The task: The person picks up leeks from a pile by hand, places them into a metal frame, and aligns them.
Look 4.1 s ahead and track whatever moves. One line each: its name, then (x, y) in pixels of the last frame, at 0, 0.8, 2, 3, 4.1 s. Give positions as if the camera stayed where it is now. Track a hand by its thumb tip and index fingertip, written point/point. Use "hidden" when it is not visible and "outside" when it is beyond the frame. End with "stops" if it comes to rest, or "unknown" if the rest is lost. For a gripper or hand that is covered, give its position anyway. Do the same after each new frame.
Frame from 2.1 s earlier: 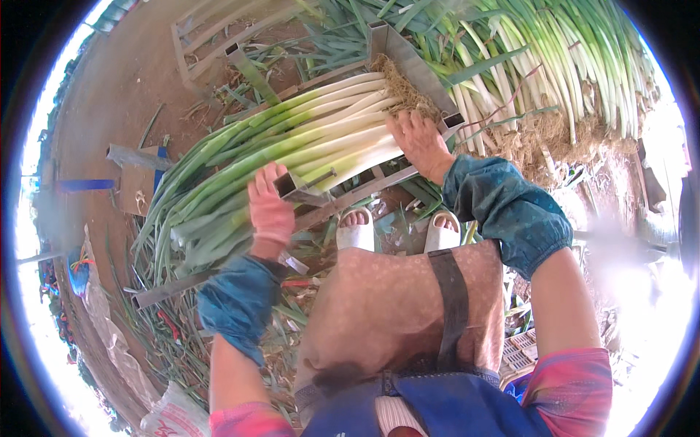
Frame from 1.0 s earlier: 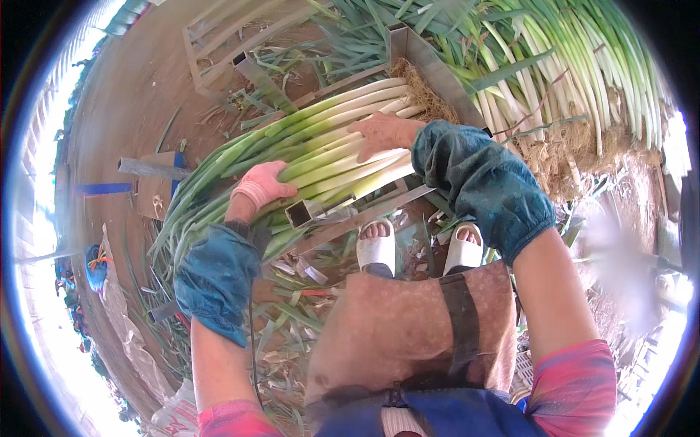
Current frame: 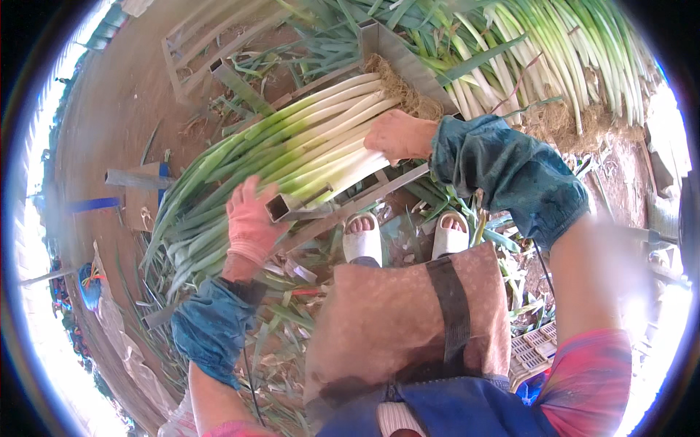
stack of leeks: (290, 158) (275, 158) stops
left hand: (282, 215)/(272, 180) (300, 214)/(282, 189) (298, 204)/(278, 181) (285, 215)/(268, 190) (289, 210)/(274, 187)
right hand: (391, 153)/(380, 145) (387, 157)/(378, 152) (480, 101)/(475, 81) (552, 71)/(559, 63) (544, 78)/(542, 69)

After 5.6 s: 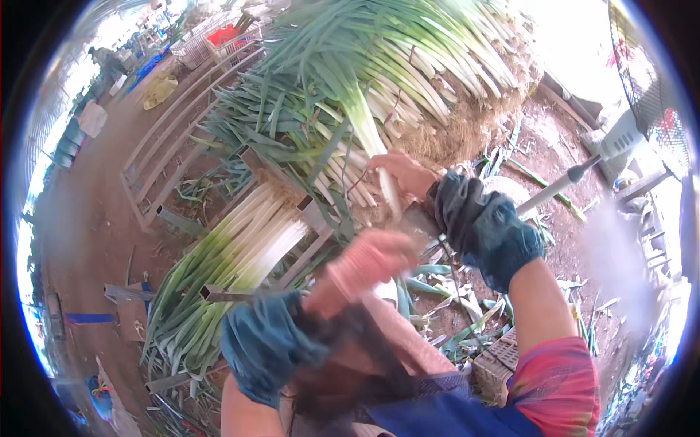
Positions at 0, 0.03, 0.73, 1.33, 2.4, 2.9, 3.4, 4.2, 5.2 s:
small bunch of leeks: (352, 104) (356, 104) (363, 118) (372, 134) (161, 274) (216, 276) (215, 272) (222, 268) (230, 266)
long green leaf: hidden hidden hidden hidden hidden (197, 233) (104, 290) hidden hidden
left hand: (413, 259)/(419, 256) (421, 278)/(428, 275) (406, 207)/(404, 205) (401, 186)/(409, 197) (132, 302)/(140, 288) (201, 263)/(190, 263) (131, 337)/(130, 339) (196, 283)/(182, 270) (204, 249)/(195, 244)
right hand: (385, 184)/(371, 166) (386, 184)/(372, 165) (406, 190)/(396, 185) (453, 242)/(442, 222) (253, 206)/(236, 200) (285, 211)/(282, 208) (285, 211)/(279, 204) (266, 233)/(263, 228) (250, 200)/(249, 197)

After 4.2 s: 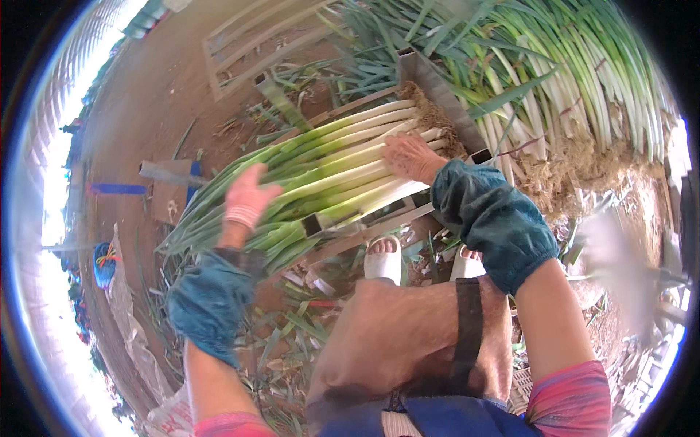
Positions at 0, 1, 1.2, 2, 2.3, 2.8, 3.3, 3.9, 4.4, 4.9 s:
bunch of leeks: hidden hidden hidden (561, 53) (561, 53) (561, 53) (562, 61) (559, 62) (575, 116) (569, 203)
left hand: (274, 188)/(259, 165) (293, 146)/(282, 136) (298, 140)/(284, 140) (286, 148)/(281, 145) (260, 140)/(257, 133) (269, 186)/(269, 173) (322, 211)/(315, 193) (276, 211)/(269, 191) (555, 225)/(557, 214) (553, 117)/(571, 123)
right hand: (391, 159)/(388, 151) (376, 110)/(374, 106) (373, 115)/(376, 107) (366, 110)/(367, 101) (467, 46)/(463, 38) (594, 127)/(608, 125) (590, 126)/(599, 119) (601, 150)/(596, 145) (632, 260)/(617, 246) (566, 418)/(585, 382)

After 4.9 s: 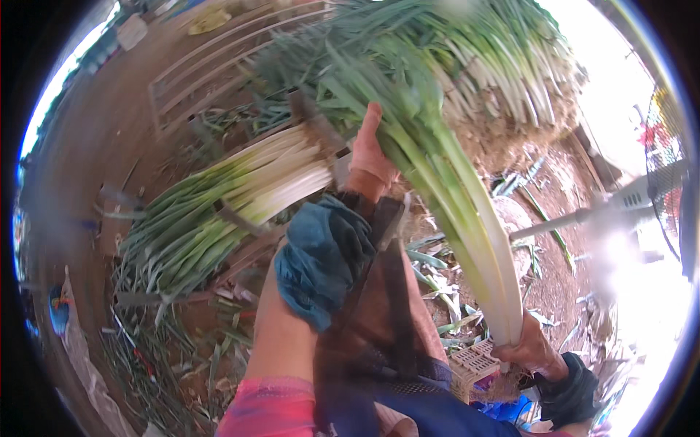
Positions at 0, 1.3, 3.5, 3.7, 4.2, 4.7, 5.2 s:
bunch of leeks: (437, 175) (231, 176) (209, 179) (197, 185) (229, 163) stops
left hand: (371, 103)/(395, 104) (219, 182)/(205, 170) (212, 192)/(208, 171) (170, 220)/(165, 201) (196, 209)/(186, 184) (223, 197)/(230, 196) (238, 190)/(237, 194)
right hand: (493, 346)/(496, 306) (298, 140)/(295, 136) (254, 162)/(251, 140) (258, 163)/(253, 142) (253, 146)/(252, 128) (435, 118)/(438, 110) (488, 103)/(503, 93)

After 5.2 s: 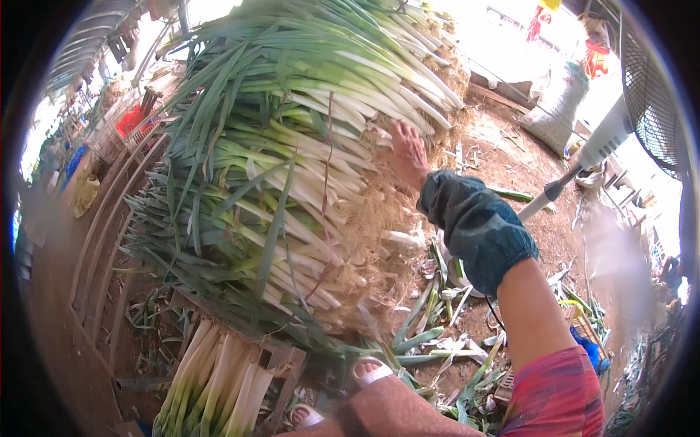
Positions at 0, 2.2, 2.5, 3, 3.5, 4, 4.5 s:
bunch of leeks: (345, 76) (285, 266) (300, 304) (299, 304) (292, 304) (293, 308) (320, 332)
left hand: outside (322, 324)/(336, 310) (333, 319)/(335, 309) (317, 317)/(330, 307) (303, 310)/(299, 314) (404, 347)/(395, 354) (279, 314)/(298, 298)
right hand: (380, 145)/(389, 119) (328, 295)/(321, 270) (386, 341)/(373, 313) (402, 353)/(378, 346) (399, 351)/(381, 341) (394, 362)/(372, 338) (469, 398)/(446, 362)

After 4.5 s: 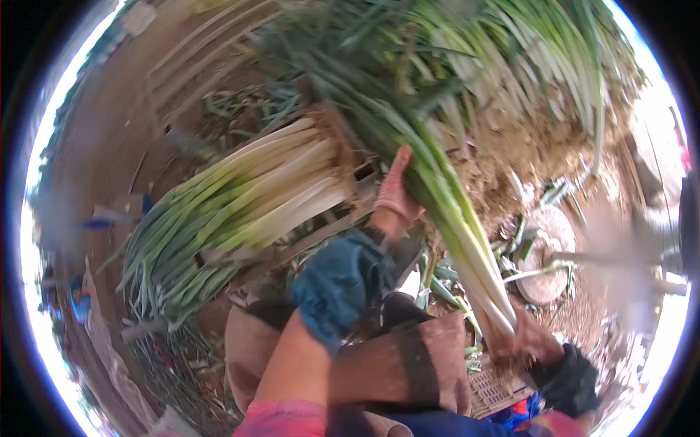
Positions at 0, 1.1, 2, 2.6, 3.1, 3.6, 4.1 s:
bunch of leeks: (432, 186) (169, 208) (190, 212) (212, 197) (222, 190) (208, 196) (221, 190)
torn leek leaf: hidden hidden (181, 192) (192, 164) (305, 87) hidden hidden
left hand: (404, 147)/(423, 151) (134, 248)/(157, 234) (220, 207)/(207, 210) (220, 205)/(206, 207) (220, 204)/(206, 206) (216, 207)/(205, 211) (200, 174)/(196, 175)
right hand: (497, 345)/(494, 301) (284, 145)/(260, 134) (194, 195)/(194, 188) (194, 158)/(197, 160) (316, 78)/(323, 80) (242, 154)/(247, 129) (248, 169)/(257, 151)

